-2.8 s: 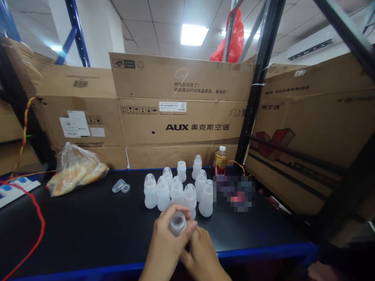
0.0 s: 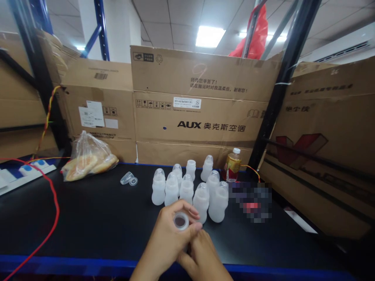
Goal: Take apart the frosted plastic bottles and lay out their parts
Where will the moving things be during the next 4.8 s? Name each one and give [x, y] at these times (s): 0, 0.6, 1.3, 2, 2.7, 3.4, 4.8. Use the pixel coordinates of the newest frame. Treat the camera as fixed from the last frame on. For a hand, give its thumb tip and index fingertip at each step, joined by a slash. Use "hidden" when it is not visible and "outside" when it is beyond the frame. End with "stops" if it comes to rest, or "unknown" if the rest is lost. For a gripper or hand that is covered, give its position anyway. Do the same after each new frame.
frosted plastic bottle: [181, 229] [178, 231] [178, 235] [178, 234] [178, 236] [179, 236] hidden
left hand: [203, 225]/[198, 218] [201, 238]/[197, 226] [194, 239]/[191, 221] [190, 232]/[184, 215] [185, 234]/[188, 218] [186, 236]/[190, 217] [129, 187]/[126, 179]
right hand: [174, 254]/[172, 233] [169, 257]/[167, 223] [171, 254]/[171, 241] [172, 254]/[170, 225] [170, 258]/[172, 248] [172, 256]/[172, 246] unknown

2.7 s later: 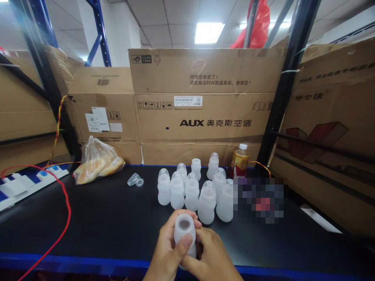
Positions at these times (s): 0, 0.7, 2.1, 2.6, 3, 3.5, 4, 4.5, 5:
frosted plastic bottle: [185, 236] [186, 236] hidden hidden hidden [190, 234] [189, 235] [188, 232] [187, 228]
clear dome cap: [133, 180] [133, 180] [133, 180] [138, 182] [136, 183] [136, 184] [137, 185] [132, 183] [146, 200]
left hand: [191, 234]/[194, 218] [192, 236]/[196, 217] [135, 188]/[132, 181] [145, 185]/[145, 180] [144, 185]/[144, 179] [144, 186]/[144, 180] [144, 185]/[145, 177] [137, 182]/[135, 178] [151, 202]/[152, 189]

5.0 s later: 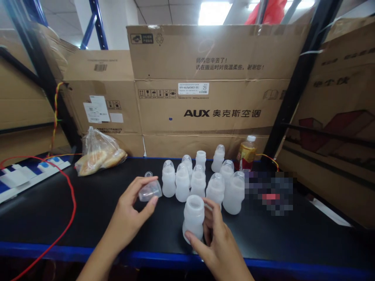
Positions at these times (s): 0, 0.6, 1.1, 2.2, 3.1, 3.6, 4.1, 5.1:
frosted plastic bottle: [193, 219] [192, 216] [195, 213] [198, 217] [189, 216] [193, 213] [149, 213] [144, 209]
clear dome cap: [150, 191] [191, 199] [196, 202] [199, 206] [190, 206] [193, 198] [145, 195] [140, 191]
left hand: [155, 194]/[156, 180] [191, 213]/[204, 189] [199, 211]/[204, 202] [198, 204]/[205, 196] [194, 205]/[197, 199] [201, 206]/[194, 185] [163, 204]/[155, 199] [162, 202]/[155, 199]
right hand: [191, 233]/[196, 203] [195, 234]/[192, 203] [195, 231]/[194, 205] [198, 236]/[195, 204] [195, 235]/[190, 210] [194, 235]/[192, 212] [191, 244]/[184, 218] [190, 243]/[184, 222]

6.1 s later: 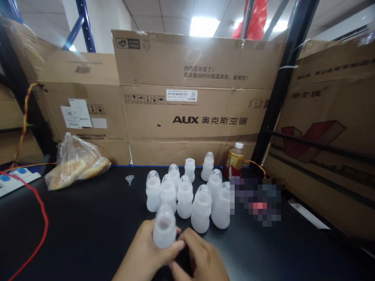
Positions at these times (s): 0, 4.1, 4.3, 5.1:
frosted plastic bottle: [165, 234] [188, 171] stops
clear dome cap: [165, 217] [188, 161] stops
left hand: [180, 240]/[176, 235] [160, 177]/[161, 172] stops

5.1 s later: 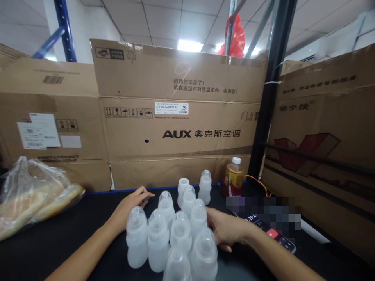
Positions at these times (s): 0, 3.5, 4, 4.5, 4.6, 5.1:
clear silicone nipple: hidden [173, 182] [161, 181] [116, 188] [116, 189] [123, 188]
small frosted plastic bottle: [183, 191] [173, 194] [161, 193] [120, 203] [120, 204] [124, 207]
left hand: [152, 204]/[153, 198] [177, 186]/[177, 181] [164, 183]/[163, 177] [118, 190]/[117, 184] [120, 191]/[118, 185] [127, 191]/[126, 185]

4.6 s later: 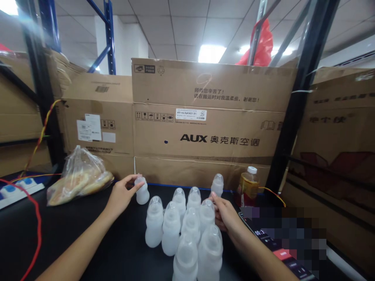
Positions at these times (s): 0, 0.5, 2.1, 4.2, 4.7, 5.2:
clear silicone nipple: [139, 179] [145, 179] [145, 179] [154, 179] stops
small frosted plastic bottle: [142, 192] [145, 194] [145, 194] [154, 190] stops
clear dome cap: hidden hidden hidden [160, 211] [152, 197] [156, 169]
left hand: [142, 181]/[141, 176] [148, 182]/[147, 177] [148, 184]/[148, 177] [158, 220]/[165, 215] [152, 198]/[151, 192] [159, 169]/[159, 166]
right hand: [207, 189]/[205, 203] [233, 204]/[231, 188] [198, 235]/[193, 221] unknown

